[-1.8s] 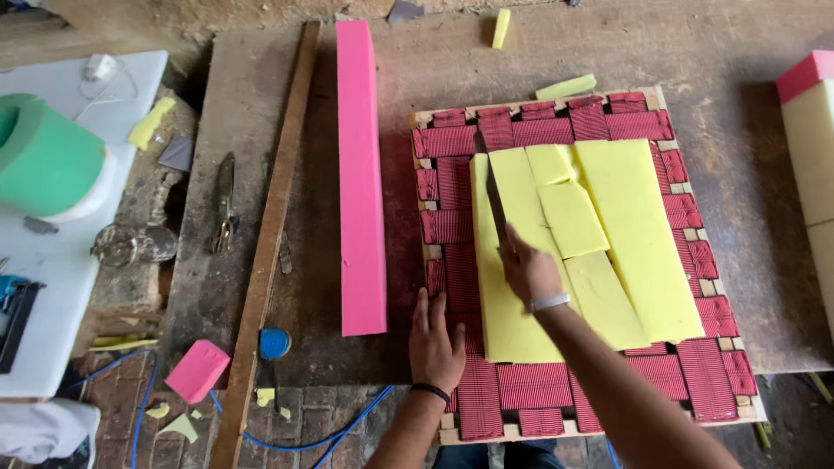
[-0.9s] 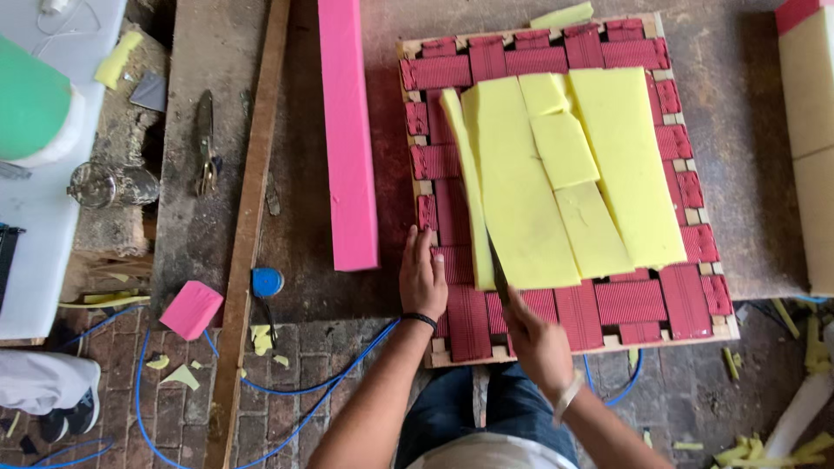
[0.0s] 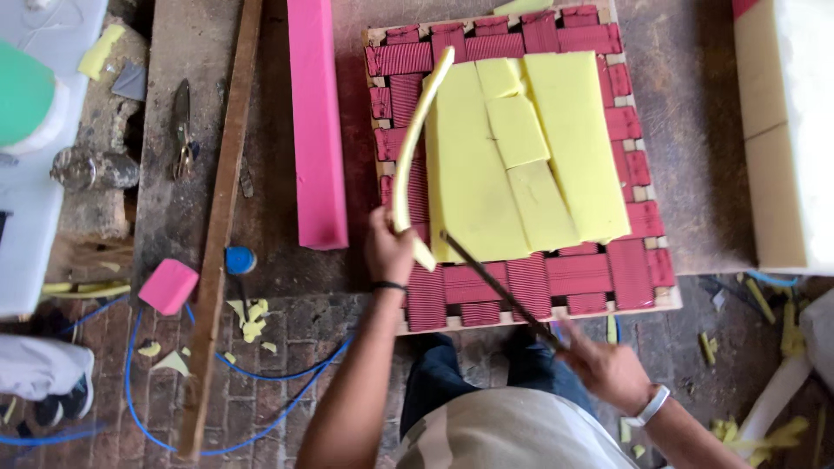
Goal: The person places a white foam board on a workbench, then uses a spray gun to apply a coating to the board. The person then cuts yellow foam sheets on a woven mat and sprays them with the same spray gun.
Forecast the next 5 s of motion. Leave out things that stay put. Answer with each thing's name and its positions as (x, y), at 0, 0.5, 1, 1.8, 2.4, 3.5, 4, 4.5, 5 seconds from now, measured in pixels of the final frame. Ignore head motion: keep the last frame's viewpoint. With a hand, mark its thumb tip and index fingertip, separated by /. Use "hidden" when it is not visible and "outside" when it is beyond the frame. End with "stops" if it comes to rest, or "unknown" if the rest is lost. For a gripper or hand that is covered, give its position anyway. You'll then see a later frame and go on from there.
red webbed wooden seat frame with yellow foam padding: (517, 163) (507, 145) (521, 156) (521, 156) (521, 156) (521, 156) (521, 156) (521, 156) (535, 148)
long knife blade: (502, 292) (583, 100) (562, 192) (469, 223) (506, 230) (596, 246) (650, 64) (570, 81) (570, 79)
thin yellow foam strip: (404, 156) (287, 315) (411, 329) stops
thin yellow foam strip: hidden hidden hidden (500, 239) (488, 243) (521, 271) (506, 287) (466, 358) (496, 404)
left hand: (409, 229)/(390, 209) (371, 358)/(345, 384) (432, 303)/(419, 300) (433, 241)/(434, 246) (432, 266)/(435, 270) (552, 266)/(513, 270) (577, 287)/(565, 274) (552, 350)/(519, 367) (665, 309)/(605, 272)
right hand: (562, 354)/(558, 310) (602, 170)/(604, 173) (629, 243)/(621, 243) (519, 220)/(520, 215) (556, 221)/(558, 216) (670, 235)/(664, 232) (648, 161)/(647, 145) (600, 119)/(601, 102) (603, 119)/(609, 96)

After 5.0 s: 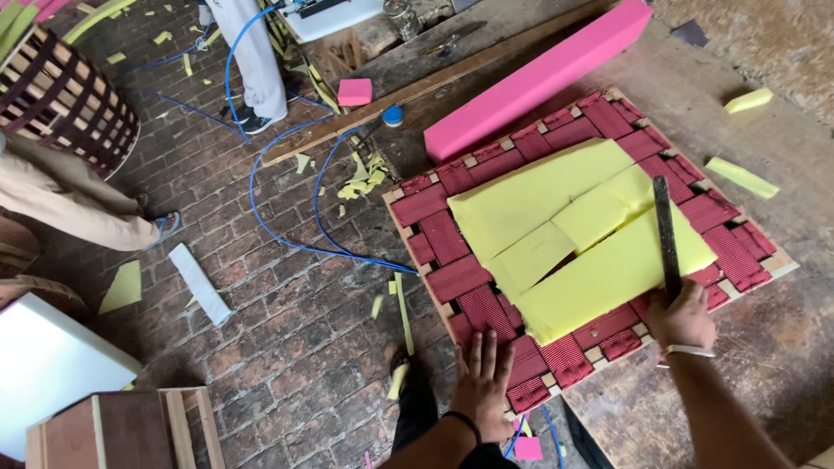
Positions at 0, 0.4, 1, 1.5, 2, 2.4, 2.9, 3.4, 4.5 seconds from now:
red webbed wooden seat frame with yellow foam padding: (582, 245) (562, 271) (533, 260) (545, 255) (556, 257) (548, 258) (526, 280) (530, 266) (530, 266)
long knife blade: (667, 238) (644, 275) (535, 303) (613, 250) (577, 224) (559, 258) (520, 280) (430, 236) (437, 263)
left hand: (512, 425)/(508, 343) (466, 429)/(471, 358) (356, 287)/(385, 257) (341, 217)/(299, 193) (426, 296)/(419, 299) (414, 290)/(420, 302) (387, 271)/(391, 280) (389, 247)/(386, 249) (393, 246)/(392, 248)
right hand: (656, 290)/(685, 286) (635, 329)/(656, 322) (525, 359)/(555, 345) (609, 293)/(621, 275) (597, 271)/(604, 254) (583, 307)/(589, 294) (552, 338)/(556, 326) (472, 284)/(471, 271) (494, 317)/(485, 287)

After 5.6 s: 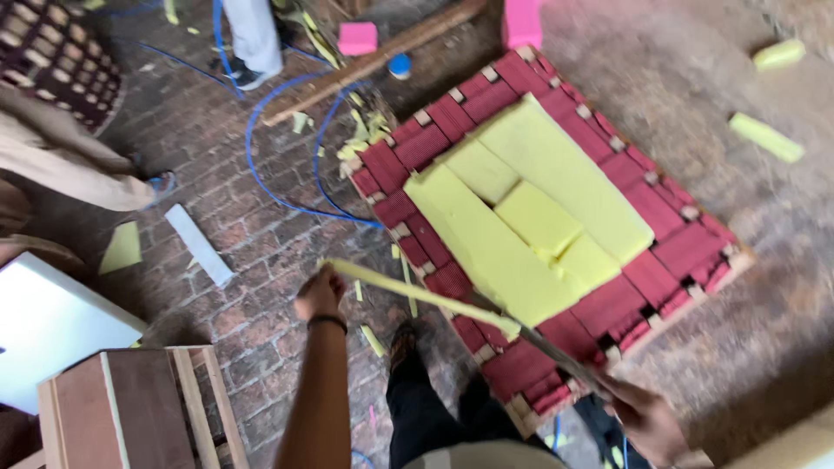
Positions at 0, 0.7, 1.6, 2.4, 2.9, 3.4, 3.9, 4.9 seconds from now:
red webbed wooden seat frame with yellow foam padding: (537, 228) (546, 232) (532, 232) (544, 211) stops
long knife blade: (545, 347) (584, 160) (616, 246) (434, 215) (488, 244) (530, 271) (513, 261) (574, 255)
thin yellow foam strip: (417, 294) (343, 292) stops
short yellow foam strip: hidden hidden hidden (416, 216) (433, 217) (453, 212) (450, 207) (465, 236)
left hand: (326, 265)/(328, 271) (463, 325)/(453, 314) (407, 232)/(408, 229) (429, 228)/(429, 235) (425, 228)/(425, 233) (433, 228)/(434, 237) (450, 236)/(450, 238) (452, 254)/(456, 236)
right hand: (606, 404)/(597, 367) (611, 195)/(622, 194) (582, 294)/(590, 299) (481, 241)/(486, 240) (541, 271)/(542, 269) (571, 288)/(576, 293) (579, 303)/(573, 293) (598, 328)/(594, 328)

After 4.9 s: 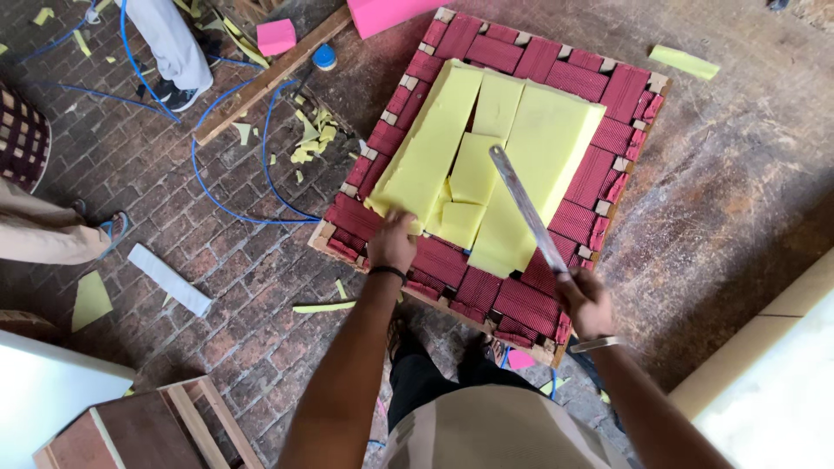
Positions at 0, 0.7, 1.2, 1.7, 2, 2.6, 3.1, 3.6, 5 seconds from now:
red webbed wooden seat frame with yellow foam padding: (493, 180) (484, 179) (477, 179) (480, 179) (490, 182) (488, 182) (491, 208) (517, 175) (572, 165)
long knife blade: (528, 211) (502, 209) (519, 176) (515, 190) (522, 190) (518, 210) (524, 248) (558, 179) (414, 67)
long pink foam block: (391, 13) (391, 13) (391, 13) (391, 13) (391, 13) (391, 13) (391, 13) (391, 13) outside
short yellow foam strip: (404, 221) (193, 284) (193, 284) (193, 284) (193, 284) (193, 284) hidden hidden hidden
left hand: (409, 237)/(409, 217) (345, 231)/(328, 219) (335, 231)/(323, 234) (324, 234)/(326, 236) (339, 233)/(333, 246) (357, 251)/(356, 262) (354, 244)/(355, 254) (372, 191)/(374, 198) (358, 42)/outside
right hand: (562, 278)/(558, 278) (524, 262)/(534, 260) (520, 237)/(530, 231) (516, 238)/(526, 246) (526, 244)/(537, 245) (526, 272)/(539, 266) (514, 302)/(524, 302) (532, 237)/(552, 229) (372, 103)/(401, 100)

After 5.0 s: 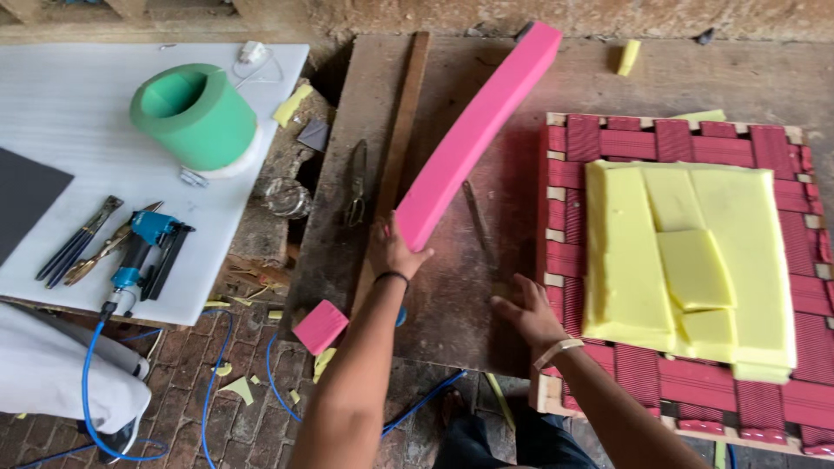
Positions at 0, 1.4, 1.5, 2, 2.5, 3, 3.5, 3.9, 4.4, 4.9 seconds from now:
long pink foam block: (474, 130) (413, 127) (414, 129) (409, 132) (425, 135) stops
metal spray gun: (283, 198) (285, 175) (276, 181) (137, 230) outside outside (797, 354) (711, 269) (736, 176) (780, 58)
blue air hose: (424, 401) (424, 401) (424, 401) (424, 401) (424, 401) (424, 401) outside outside (607, 418) (646, 346)
left hand: (429, 249)/(390, 206) (320, 193)/(276, 176) (308, 200)/(268, 177) (210, 251)/(84, 217) outside outside outside outside (536, 445)/(522, 454) (570, 391)/(564, 394)
right hand: (502, 305)/(520, 281) (395, 278)/(411, 224) (398, 280)/(414, 225) (407, 286)/(415, 224) (383, 455)/(361, 398) outside/(524, 464) (680, 368)/(681, 340) (635, 314)/(635, 299) (656, 249)/(660, 237) (697, 149)/(701, 138)

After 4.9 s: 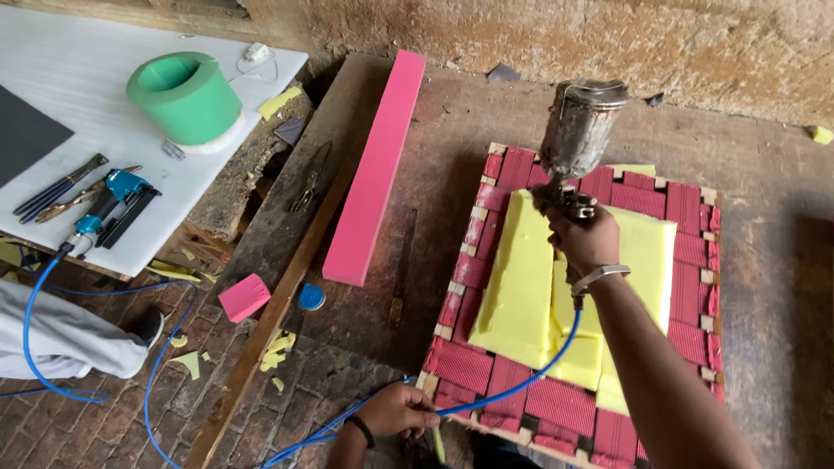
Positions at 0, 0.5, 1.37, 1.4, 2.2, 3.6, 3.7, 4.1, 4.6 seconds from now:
metal spray gun: (576, 141) (640, 109) outside outside outside outside outside outside outside
blue air hose: (515, 388) (515, 365) (601, 389) (604, 390) (615, 463) outside outside outside outside
left hand: (435, 417)/(433, 421) (451, 398)/(449, 401) (528, 392)/(524, 387) (531, 393)/(528, 387) (544, 431)/(545, 415) outside outside outside outside
right hand: (553, 210)/(562, 202) (595, 176)/(602, 178) (792, 225)/(801, 227) (801, 228)/(811, 230) outside outside outside outside outside

